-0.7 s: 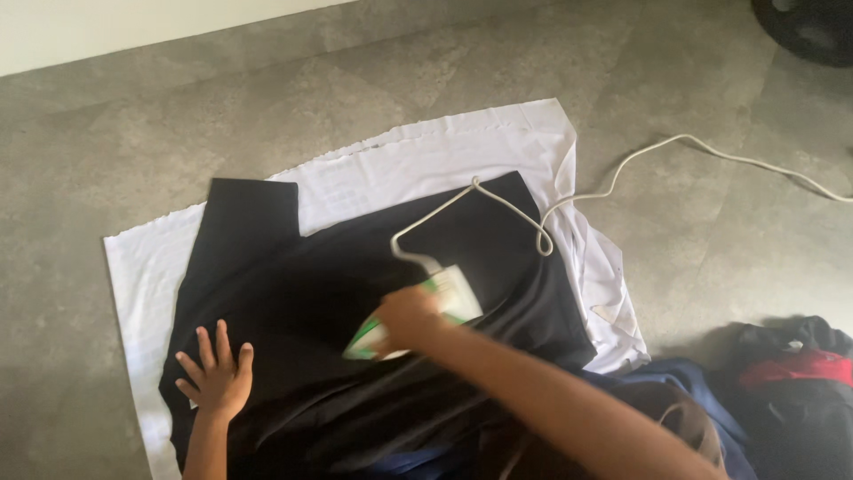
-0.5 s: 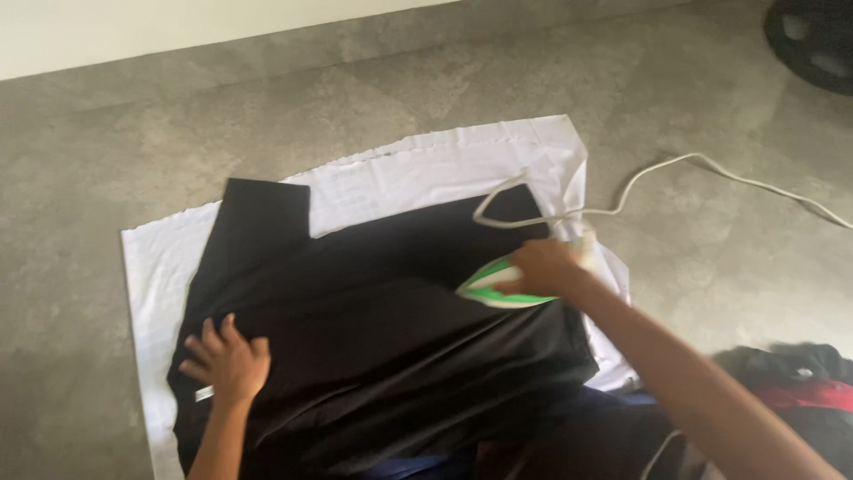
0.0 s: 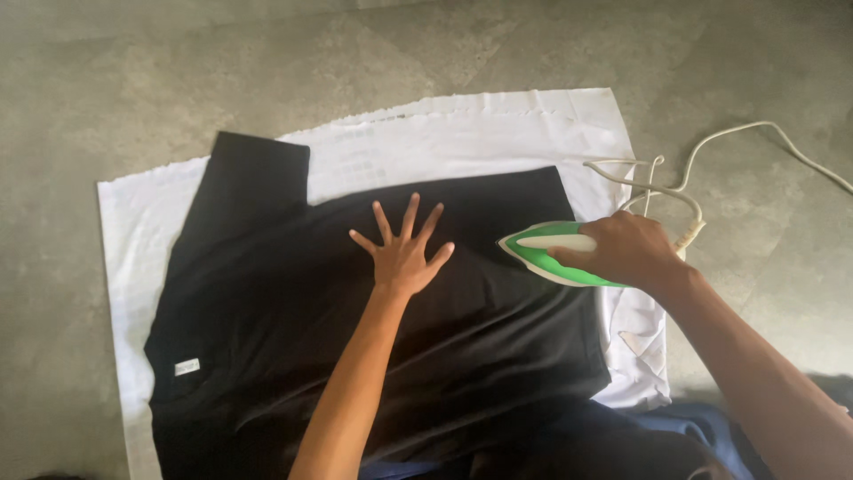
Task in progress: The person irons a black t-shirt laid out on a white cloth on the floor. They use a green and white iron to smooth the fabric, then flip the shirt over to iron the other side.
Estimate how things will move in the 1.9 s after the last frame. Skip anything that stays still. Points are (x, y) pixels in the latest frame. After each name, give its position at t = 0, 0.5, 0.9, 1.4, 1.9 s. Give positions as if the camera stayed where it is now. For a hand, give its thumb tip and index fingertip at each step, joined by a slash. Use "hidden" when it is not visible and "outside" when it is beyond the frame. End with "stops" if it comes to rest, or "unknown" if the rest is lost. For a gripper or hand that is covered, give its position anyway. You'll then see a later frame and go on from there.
green and white iron: (580, 253) (573, 258) (579, 242) (561, 249) (538, 261)
black t-shirt: (367, 320) (370, 322) (360, 326) (376, 328) (391, 331)
left hand: (450, 248)/(439, 210) (438, 231)/(430, 196) (590, 409)/(589, 385) (604, 388)/(613, 392) (542, 381)/(550, 370)
right hand: (547, 253)/(580, 248) (530, 258)/(570, 251) (536, 230)/(582, 233) (520, 239)/(572, 250) (495, 261)/(537, 255)

